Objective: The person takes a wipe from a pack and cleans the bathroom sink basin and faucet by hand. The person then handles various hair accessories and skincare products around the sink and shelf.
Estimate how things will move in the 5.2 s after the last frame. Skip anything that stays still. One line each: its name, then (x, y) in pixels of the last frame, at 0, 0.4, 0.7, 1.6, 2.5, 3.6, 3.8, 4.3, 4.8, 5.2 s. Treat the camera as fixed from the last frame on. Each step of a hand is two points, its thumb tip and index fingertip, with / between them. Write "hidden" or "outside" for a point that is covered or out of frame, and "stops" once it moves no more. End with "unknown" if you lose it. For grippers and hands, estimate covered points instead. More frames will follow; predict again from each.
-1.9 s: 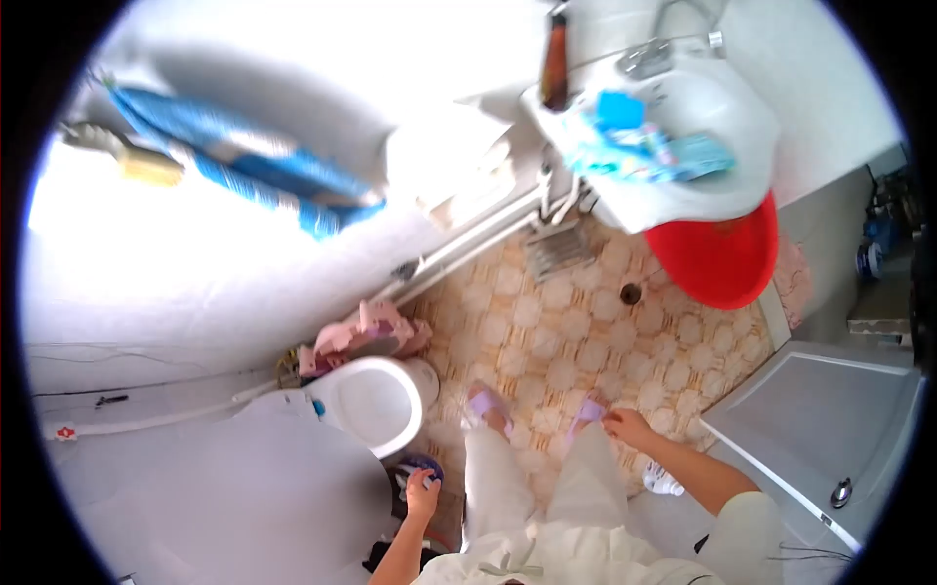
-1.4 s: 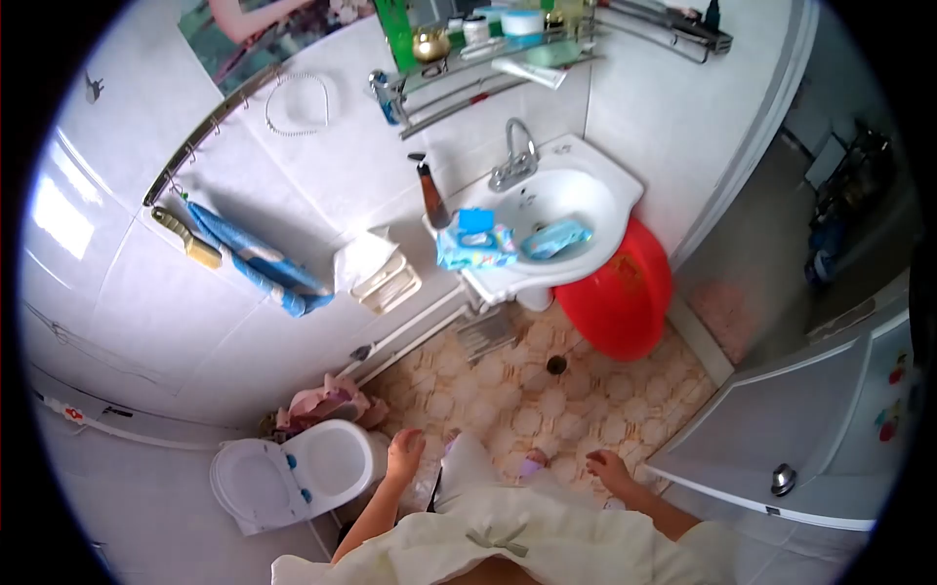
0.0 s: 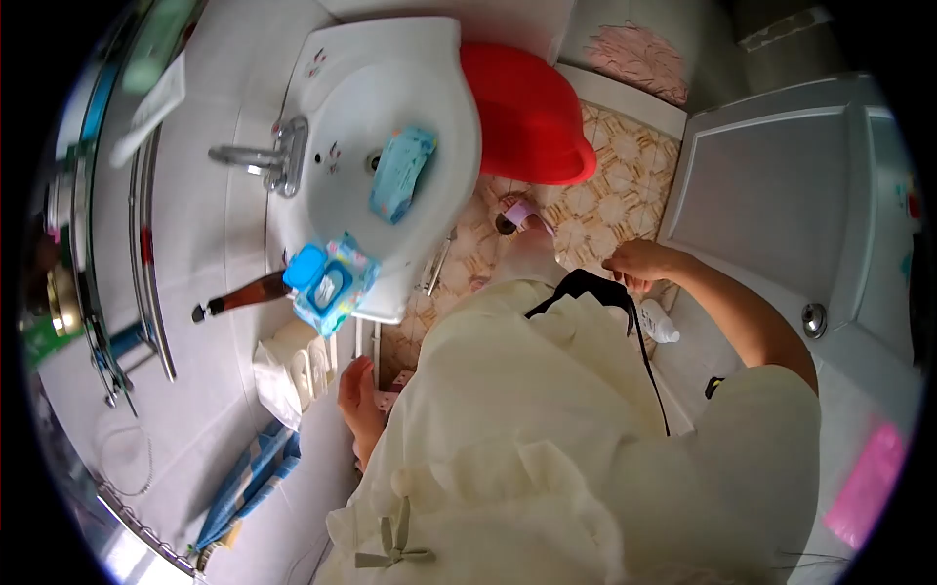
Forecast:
light blue wet wipes pack with cartoon animals: (401, 173) (401, 173) (407, 158) (388, 152) (248, 303) (246, 361) (264, 380) (277, 388) (236, 331) (130, 286)
left hand: (366, 373)/(364, 359) (383, 221)/(373, 206) (420, 186)/(380, 161) (387, 184)/(370, 160) (227, 362)/(231, 338) (271, 400)/(253, 387) (263, 412)/(265, 383) (271, 430)/(276, 383) (215, 378)/(219, 351) (227, 387)/(220, 371)
right hand: (609, 266)/(623, 281) (683, 250)/(679, 252) (702, 242)/(688, 241) (614, 143)/(608, 138) (247, 301)/(252, 284) (258, 401)/(239, 381) (268, 414)/(234, 405) (293, 427)/(253, 427) (225, 325)/(214, 295) (111, 278)/(119, 274)

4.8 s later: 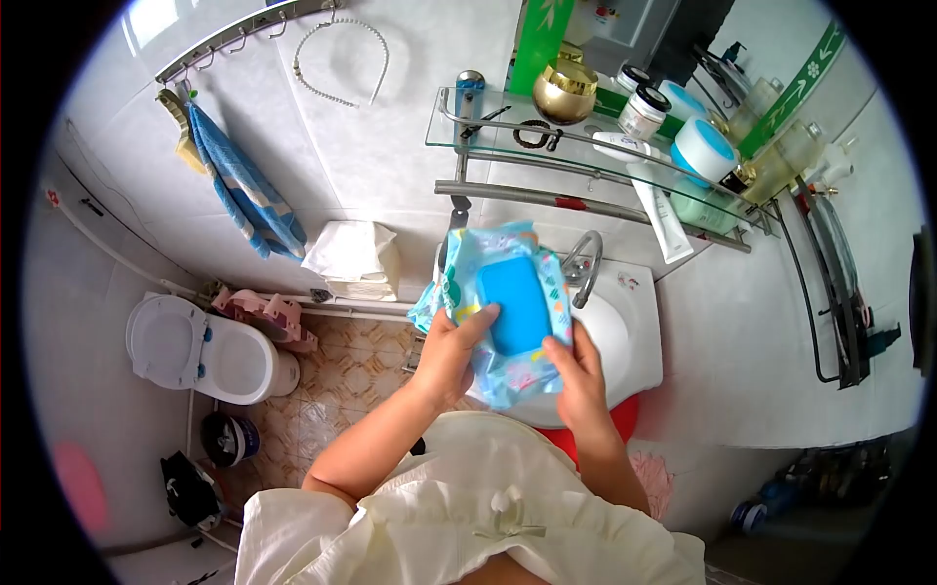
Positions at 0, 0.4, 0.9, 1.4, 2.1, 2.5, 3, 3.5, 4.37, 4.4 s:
light blue wet wipes pack with cartoon animals: (508, 310) (544, 174) (537, 179) stops
dark brown braided hair tie: (533, 135) (533, 135) (533, 135) (530, 125) (542, 235) (560, 251) (553, 273) (579, 278) (391, 364) (377, 368)
left hand: (495, 307)/(495, 293) (481, 314)/(485, 297) (498, 219)/(499, 204) (519, 158)/(522, 142) (503, 251)/(506, 227) (472, 248)/(475, 238) (533, 276)/(519, 240) (390, 277)/(391, 274) (260, 437)/(265, 434) (256, 441)/(261, 439)
right hand: (549, 340)/(551, 309) (577, 181)/(566, 176) (576, 194)/(591, 174) (587, 239)/(602, 209) (547, 241)/(557, 230) (573, 245)/(566, 248) (564, 274)/(568, 274) (594, 277)/(593, 278) (392, 361)/(396, 362) (380, 365)/(383, 366)

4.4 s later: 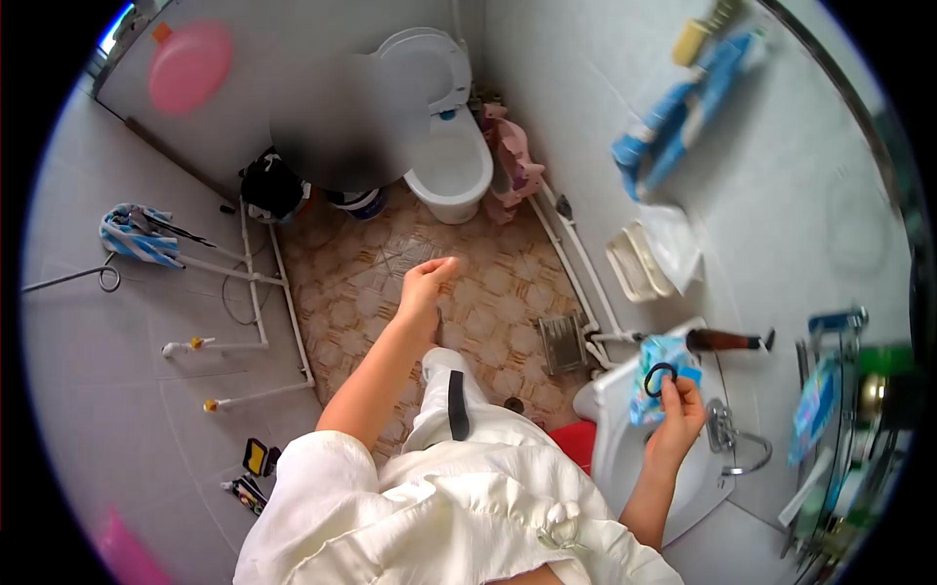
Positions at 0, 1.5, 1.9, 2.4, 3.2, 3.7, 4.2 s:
brown pump bottle: (723, 339) (723, 339) (723, 339) (723, 339) (725, 342) (728, 325) (641, 269)
dark brown braided hair tie: (660, 380) (504, 228) (606, 378) (672, 446) (855, 366) (855, 366) hidden
left hand: (455, 260)/(456, 261) (426, 207)/(439, 192) (577, 356)/(589, 353) (637, 415)/(644, 409) (730, 342)/(739, 326) (761, 319)/(754, 304) (670, 191)/(656, 194)
right hand: (667, 382)/(669, 387) (510, 251)/(513, 252) (585, 388)/(593, 382) (641, 444)/(647, 436) (868, 392)/(873, 395) (671, 500)/(674, 495) (617, 398)/(693, 393)

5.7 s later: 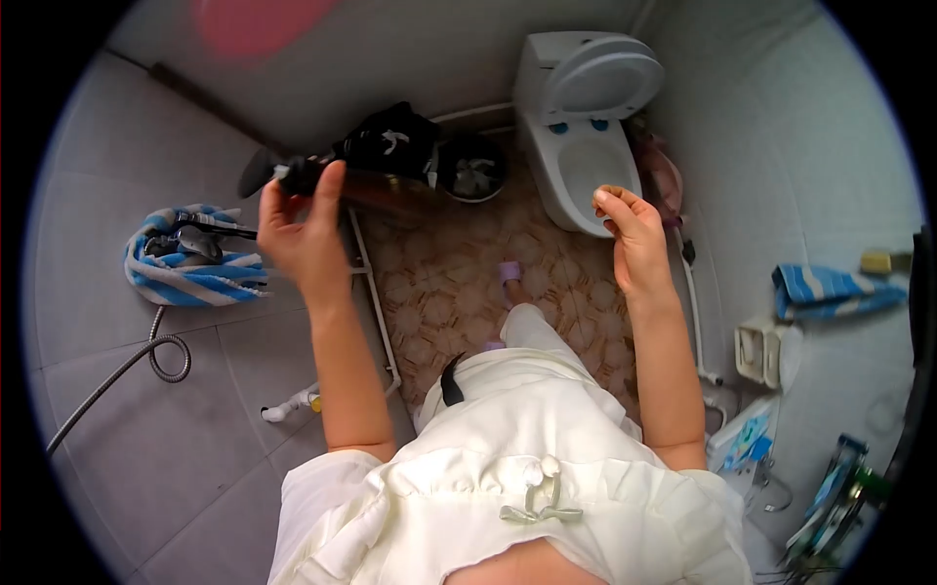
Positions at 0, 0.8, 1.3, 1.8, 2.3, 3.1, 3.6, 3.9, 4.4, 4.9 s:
brown pump bottle: (359, 189) (281, 196) hidden hidden hidden hidden hidden hidden hidden hidden
left hand: (334, 163)/(314, 166) (243, 192)/(233, 198) unknown
right hand: (601, 194)/(593, 193) (489, 117)/(495, 115) (518, 132)/(516, 114) (581, 213)/(587, 210) (562, 229)/(567, 227) (564, 234)/(567, 233) (562, 252)/(565, 249) (549, 288)/(552, 285) (579, 367)/(571, 373) (588, 481)/(588, 479)

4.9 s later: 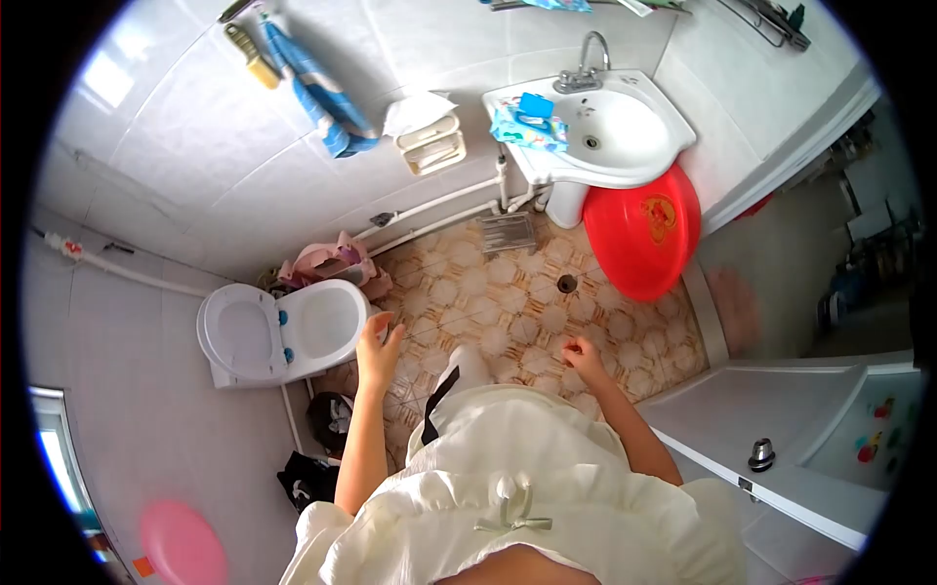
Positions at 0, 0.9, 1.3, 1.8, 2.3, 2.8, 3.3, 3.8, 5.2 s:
light blue wet wipes pack with green lettering: (529, 126) (532, 128) (535, 138) (533, 141) (521, 136) (520, 148) (521, 149) (524, 139) (525, 151)
white wet wipe: hidden hidden hidden hidden hidden (524, 125) (524, 127) (525, 125) (565, 158)
left hand: (399, 328)/(388, 316) (545, 113)/(527, 93) (533, 116)/(518, 102) (519, 111)/(516, 111) (521, 111)/(518, 110) (473, 15)/(469, 10) outside (512, 121)/(496, 106) (513, 141)/(487, 144)
right hand: (562, 350)/(562, 347) (576, 149)/(579, 142) (567, 138)/(567, 135) (567, 132)/(567, 130) (532, 122)/(532, 123) (531, 126)/(534, 127) (532, 128)/(535, 130) (532, 129)/(535, 122) (550, 144)/(540, 127)

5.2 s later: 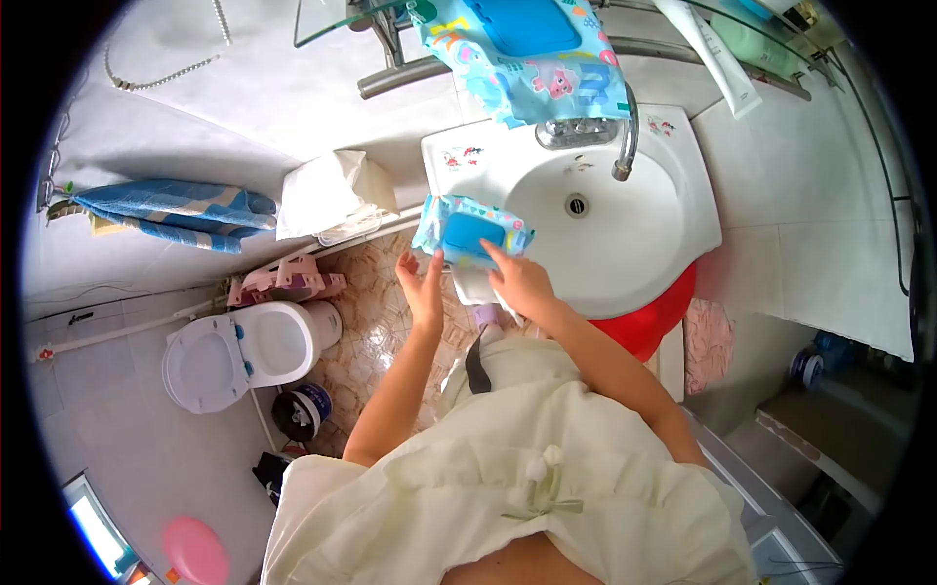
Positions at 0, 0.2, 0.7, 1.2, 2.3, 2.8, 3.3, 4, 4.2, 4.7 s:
light blue wet wipes pack with green lettering: (473, 234) (472, 232) (456, 267) (447, 352) (450, 361) (450, 373) (424, 391) stops
white wet wipe: (508, 304) (496, 317) (553, 313) (473, 306) (504, 294) (459, 321) (503, 127) (456, 157) (503, 120) (444, 133)
left hand: (442, 258)/(410, 249) (465, 248)/(455, 246) (429, 273)/(426, 262) (410, 337)/(442, 314) (412, 349)/(445, 330) (413, 358)/(455, 335) (389, 379)/(421, 354) (385, 382)/(418, 359) (383, 389)/(412, 363) (383, 391)/(414, 366)
right hand: (494, 274)/(485, 239) (494, 278)/(481, 242) (558, 297)/(546, 281) (478, 315)/(476, 300) (528, 262)/(537, 252) (480, 324)/(471, 323) (512, 142)/(508, 128) (476, 176)/(462, 169) (506, 137)/(501, 124) (454, 131)/(446, 126)

